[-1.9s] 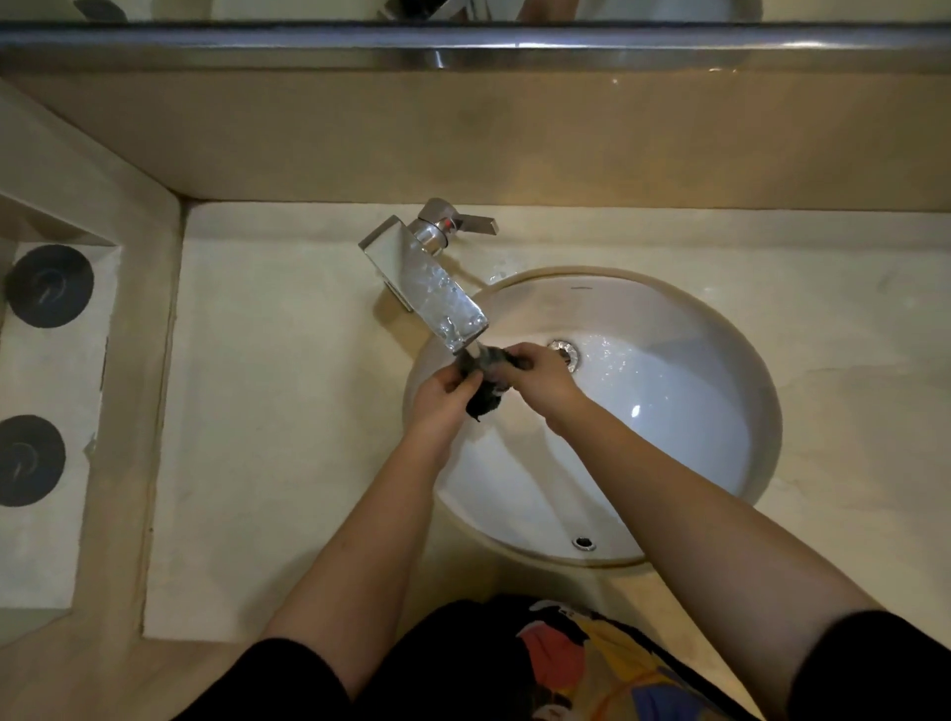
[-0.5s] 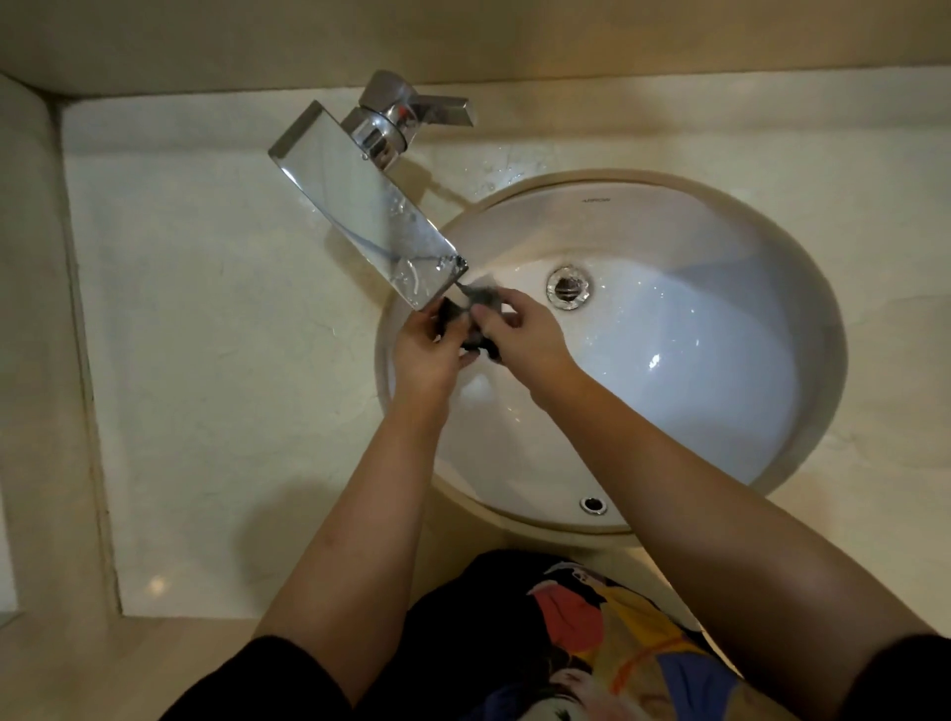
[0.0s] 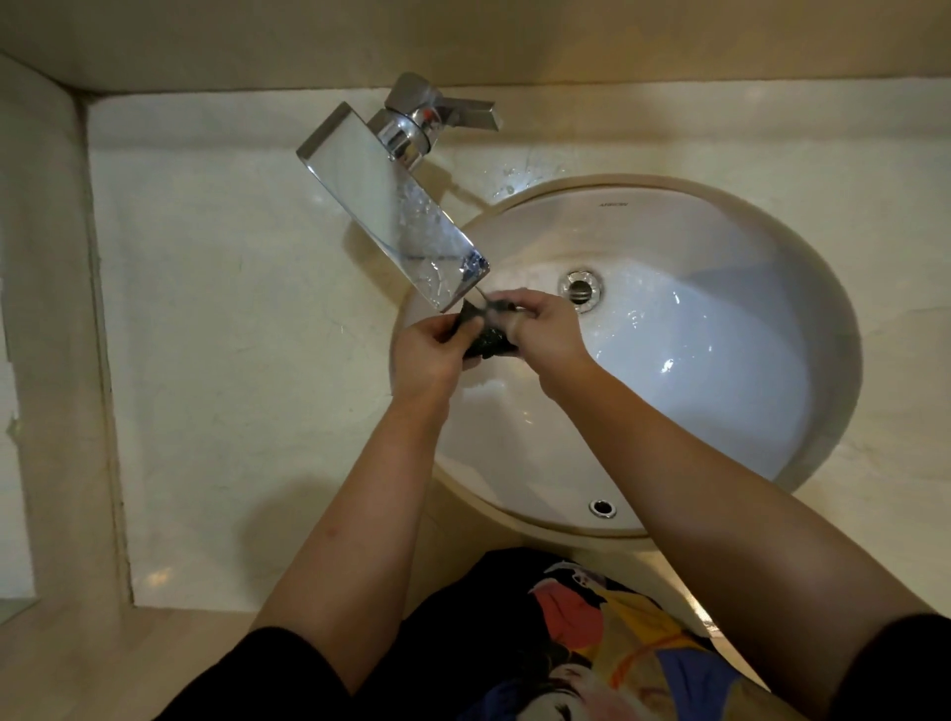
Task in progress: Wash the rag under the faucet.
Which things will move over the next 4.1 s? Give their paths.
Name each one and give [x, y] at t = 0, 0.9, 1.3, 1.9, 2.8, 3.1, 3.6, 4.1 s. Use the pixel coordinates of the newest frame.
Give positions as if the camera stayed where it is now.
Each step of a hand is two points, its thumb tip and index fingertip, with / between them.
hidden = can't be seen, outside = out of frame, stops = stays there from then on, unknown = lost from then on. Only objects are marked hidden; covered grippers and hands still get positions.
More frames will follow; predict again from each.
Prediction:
dark green rag: [487, 330] [483, 306] [510, 324] [500, 323] [472, 356] [486, 348] [437, 329] [497, 307]
left hand: [476, 320]/[476, 320] [489, 313]/[471, 292] [486, 323]/[476, 319] [475, 333]/[467, 329] [451, 290]/[454, 299] [466, 309]/[477, 297] [381, 313]/[397, 308] [460, 304]/[470, 310]
right hand: [486, 320]/[483, 304] [486, 293]/[481, 286] [488, 294]/[485, 295] [508, 284]/[507, 286] [487, 343]/[453, 315] [534, 316]/[506, 270] [492, 329]/[498, 302] [514, 303]/[502, 283]

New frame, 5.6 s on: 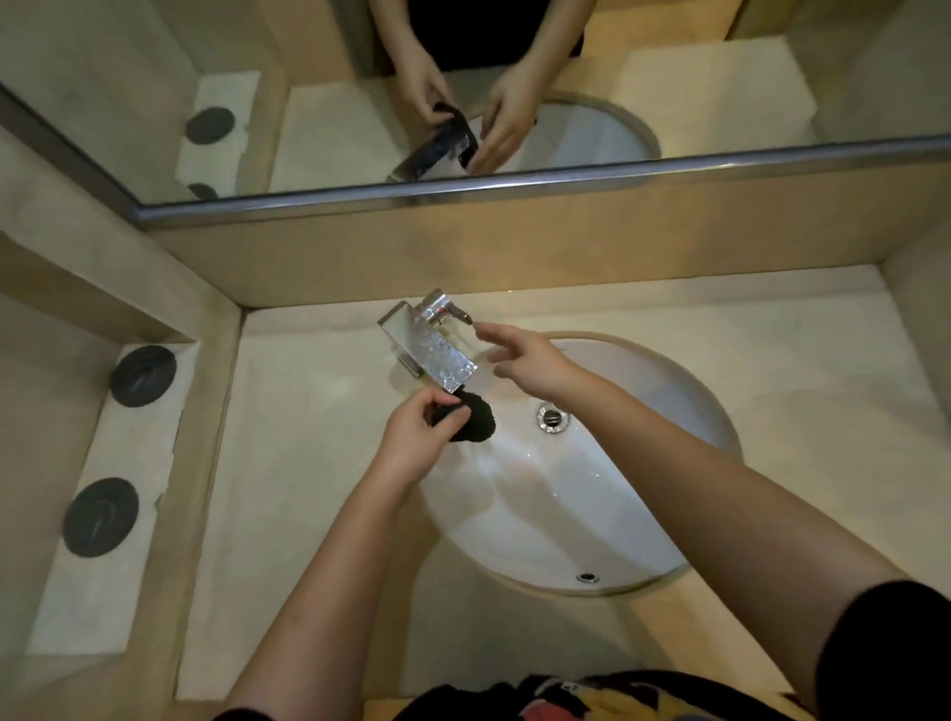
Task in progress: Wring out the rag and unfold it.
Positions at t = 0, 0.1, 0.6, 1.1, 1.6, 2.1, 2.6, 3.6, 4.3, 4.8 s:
dark green rag: [468, 418] [480, 433] [578, 414] [597, 433] [583, 436] [591, 439] [575, 422] [602, 466] [572, 433] [589, 447]
left hand: [464, 410]/[458, 407] [470, 416]/[461, 415] [564, 394]/[607, 376] [557, 424]/[587, 393] [609, 434]/[591, 464] [550, 448]/[603, 418] [560, 406]/[566, 433] [572, 468]/[606, 425] [570, 413]/[570, 435] [576, 463]/[578, 376]
right hand: [502, 369]/[478, 325] [514, 391]/[498, 354] [576, 442]/[565, 435] [609, 476]/[607, 454] [652, 436]/[631, 425] [629, 474]/[594, 446] [611, 432]/[610, 425] [596, 487]/[582, 471] [620, 442]/[620, 450] [591, 461]/[615, 480]

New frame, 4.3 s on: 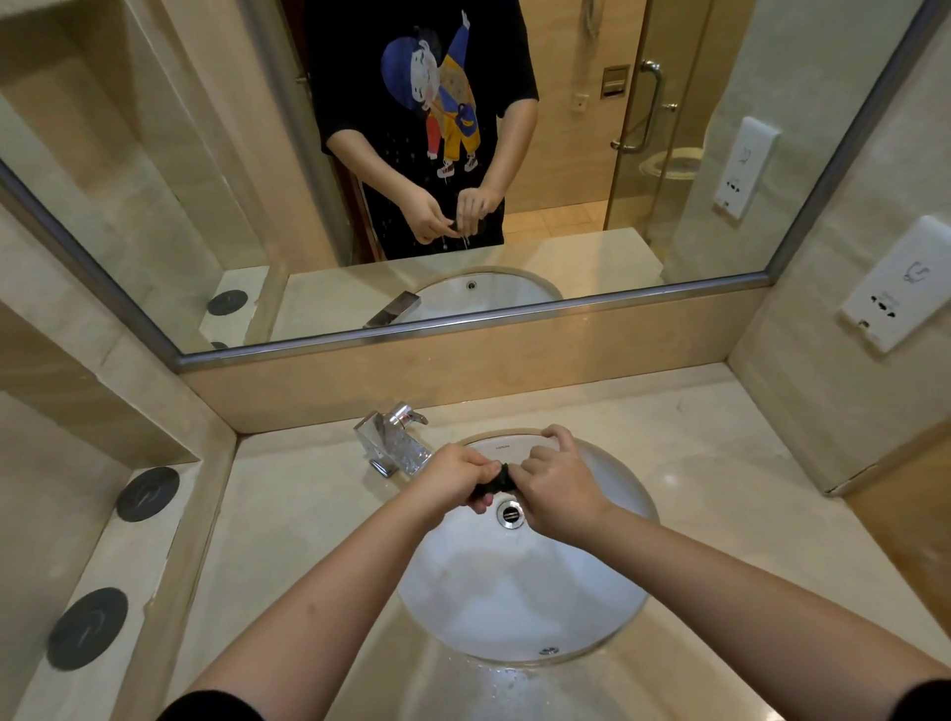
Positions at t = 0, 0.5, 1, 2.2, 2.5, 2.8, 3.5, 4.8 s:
dark green rag: [498, 482] [508, 487] [525, 509] [516, 492] [513, 495] [515, 502] [528, 515] [504, 488]
left hand: [494, 465]/[497, 483] [500, 501]/[496, 438] [509, 500]/[504, 492] [507, 484]/[500, 508] [513, 476]/[513, 512] [509, 486]/[522, 522] [513, 514]/[527, 488] [501, 484]/[485, 507]
right hand: [534, 486]/[533, 490] [512, 499]/[529, 509] [512, 510]/[515, 525] [537, 494]/[535, 493] [563, 470]/[535, 470] [533, 501]/[519, 490] [546, 560]/[557, 545] [555, 453]/[530, 454]

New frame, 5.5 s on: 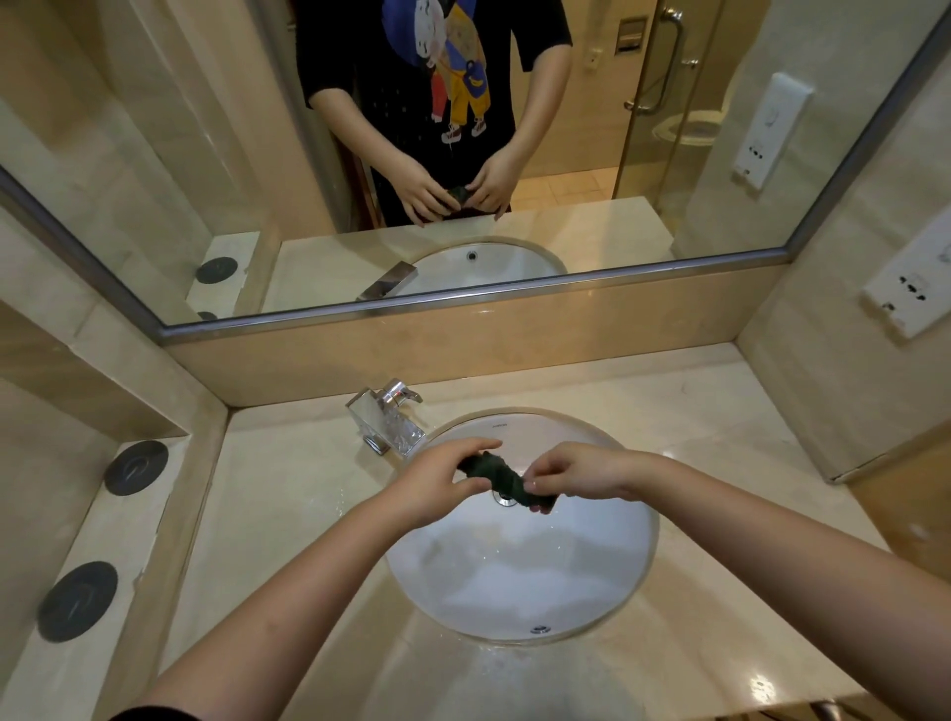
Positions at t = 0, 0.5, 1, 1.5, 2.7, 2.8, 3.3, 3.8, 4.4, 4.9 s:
dark green rag: [504, 480] [504, 480] [501, 473] [500, 473] [437, 447] [428, 442] [410, 397] [473, 469] [653, 523] [772, 511]
left hand: [488, 478]/[500, 442] [489, 460]/[484, 506] [500, 457]/[484, 492] [467, 476]/[474, 495] [426, 412]/[419, 451] [403, 405]/[393, 452] [322, 397]/[310, 445] [449, 409]/[464, 380] [648, 475]/[641, 467] [771, 446]/[768, 439]
right hand: [526, 486]/[528, 505] [534, 472]/[524, 478] [549, 445]/[524, 444] [556, 455]/[520, 442] [450, 460]/[456, 445] [453, 447]/[450, 428] [484, 377]/[478, 367] [458, 409]/[441, 392] [728, 442]/[715, 432] [919, 478]/[918, 449]

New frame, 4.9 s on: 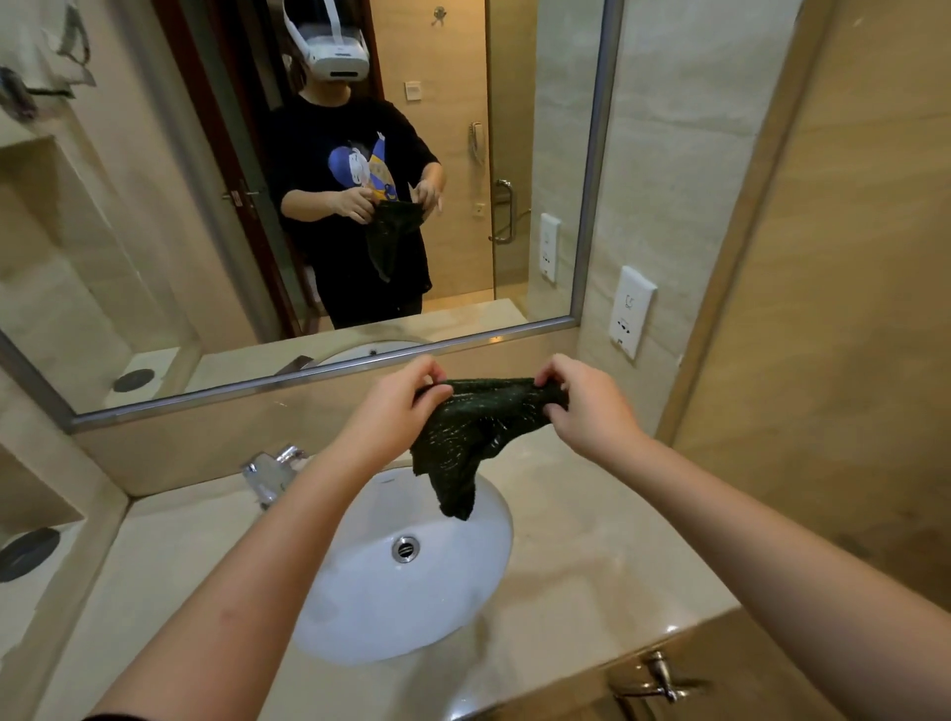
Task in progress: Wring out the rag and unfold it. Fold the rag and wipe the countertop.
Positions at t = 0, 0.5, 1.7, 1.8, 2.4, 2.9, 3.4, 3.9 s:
dark green rag: [468, 431] [437, 403] [570, 426] [577, 444] [567, 532] [565, 541] [572, 472] [574, 537]
left hand: [448, 386]/[448, 384] [420, 347]/[422, 340] [542, 397]/[543, 397] [546, 429]/[546, 430] [528, 524]/[530, 525] [497, 603]/[514, 579] [521, 462]/[521, 459] [493, 575]/[511, 558]
right hand: [549, 404]/[539, 385] [551, 359]/[537, 354] [657, 413]/[643, 404] [663, 446]/[648, 437] [628, 549]/[620, 537] [601, 577]/[594, 566] [628, 466]/[625, 457] [625, 566]/[621, 562]

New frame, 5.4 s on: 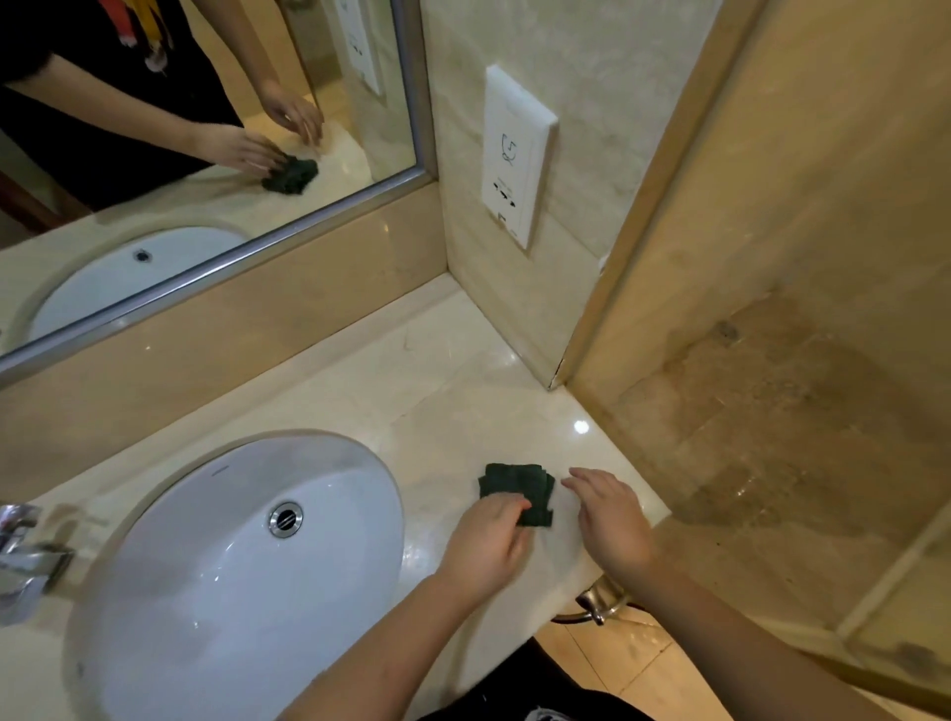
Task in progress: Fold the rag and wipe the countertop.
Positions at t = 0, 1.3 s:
dark green rag: [519, 491] [430, 289]
left hand: [523, 530]/[528, 507] [394, 364]/[388, 339]
right hand: [586, 518]/[562, 489] [426, 307]/[435, 286]

